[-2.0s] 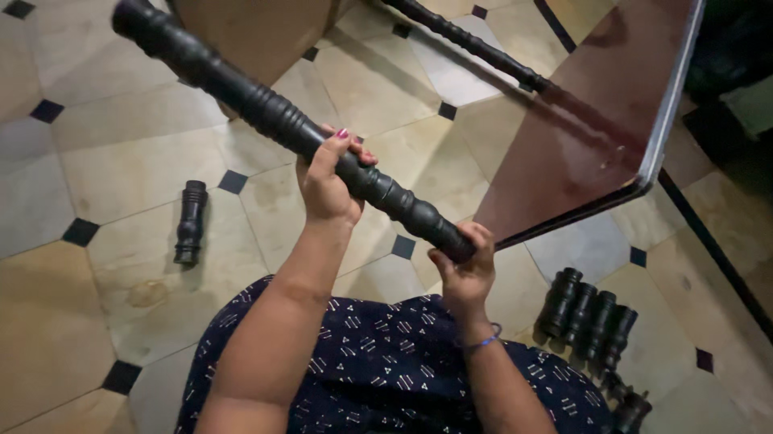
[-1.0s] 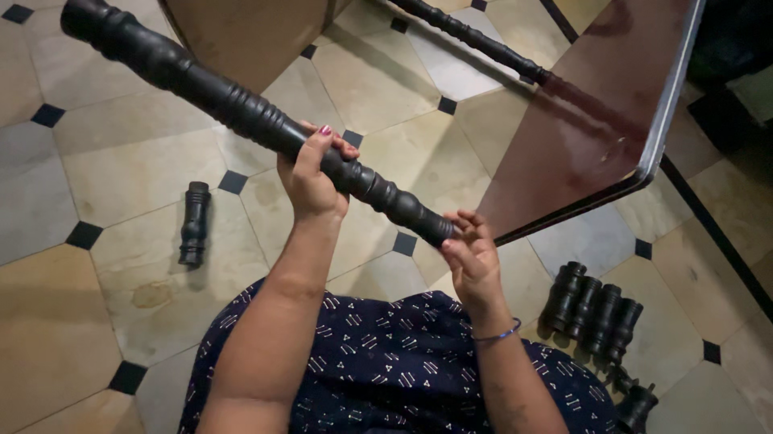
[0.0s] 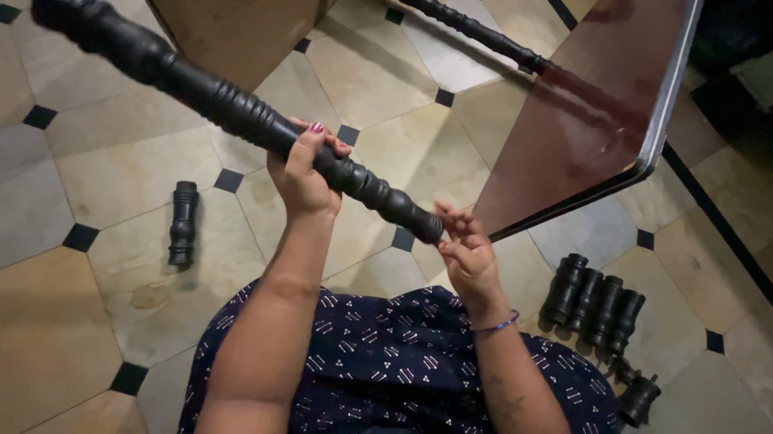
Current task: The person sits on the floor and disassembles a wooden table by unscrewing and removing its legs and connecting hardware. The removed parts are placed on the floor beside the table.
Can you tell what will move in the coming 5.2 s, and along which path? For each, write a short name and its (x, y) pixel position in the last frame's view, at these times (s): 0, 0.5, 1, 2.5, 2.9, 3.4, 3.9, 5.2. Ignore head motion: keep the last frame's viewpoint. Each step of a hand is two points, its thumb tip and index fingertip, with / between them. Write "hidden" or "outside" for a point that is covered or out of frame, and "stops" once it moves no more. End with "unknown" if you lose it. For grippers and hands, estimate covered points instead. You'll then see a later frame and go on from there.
long black turned table leg: (203, 92) (215, 105) (205, 103) (222, 108) (223, 106) (212, 104) (221, 111) (223, 104)
right hand: (451, 242)/(448, 216) (457, 224)/(436, 214) (449, 229)/(444, 205) (464, 228)/(443, 214) (460, 223)/(440, 208) (450, 236)/(449, 212) (465, 225)/(442, 217) (457, 225)/(449, 209)

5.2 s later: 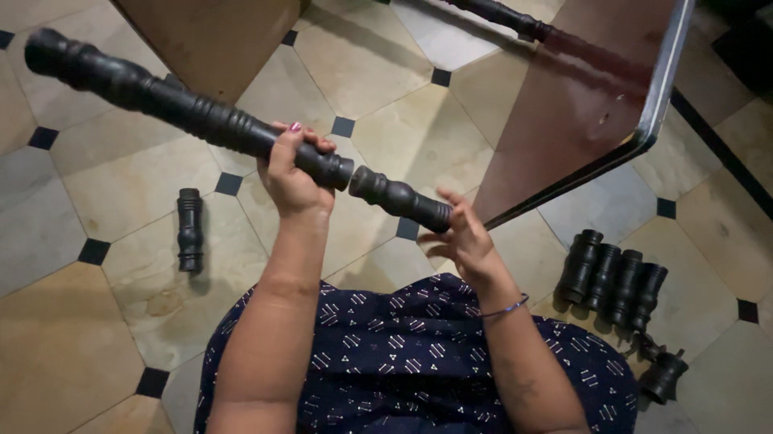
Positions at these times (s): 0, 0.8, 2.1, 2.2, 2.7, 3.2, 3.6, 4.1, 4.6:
long black turned table leg: (188, 111) (186, 110) (183, 114) (181, 110) (186, 119) (187, 116) (182, 112) (222, 84) (312, 59)
short black turned leg segment: (401, 200) (401, 200) (403, 198) (404, 198) (402, 196) (402, 198) (401, 198) (390, 251) (401, 227)
left hand: (296, 131)/(284, 128) (295, 131)/(283, 127) (288, 130)/(277, 126) (290, 129)/(279, 127) (285, 130)/(272, 128) (287, 131)/(274, 126) (288, 131)/(276, 127) (296, 149)/(301, 130) (342, 164)/(330, 99)
right hand: (447, 211)/(441, 195) (448, 213)/(428, 202) (459, 207)/(435, 203) (452, 210)/(438, 203) (449, 229)/(446, 198) (459, 207)/(436, 199) (457, 207)/(430, 201) (446, 246)/(405, 238) (396, 275)/(392, 241)

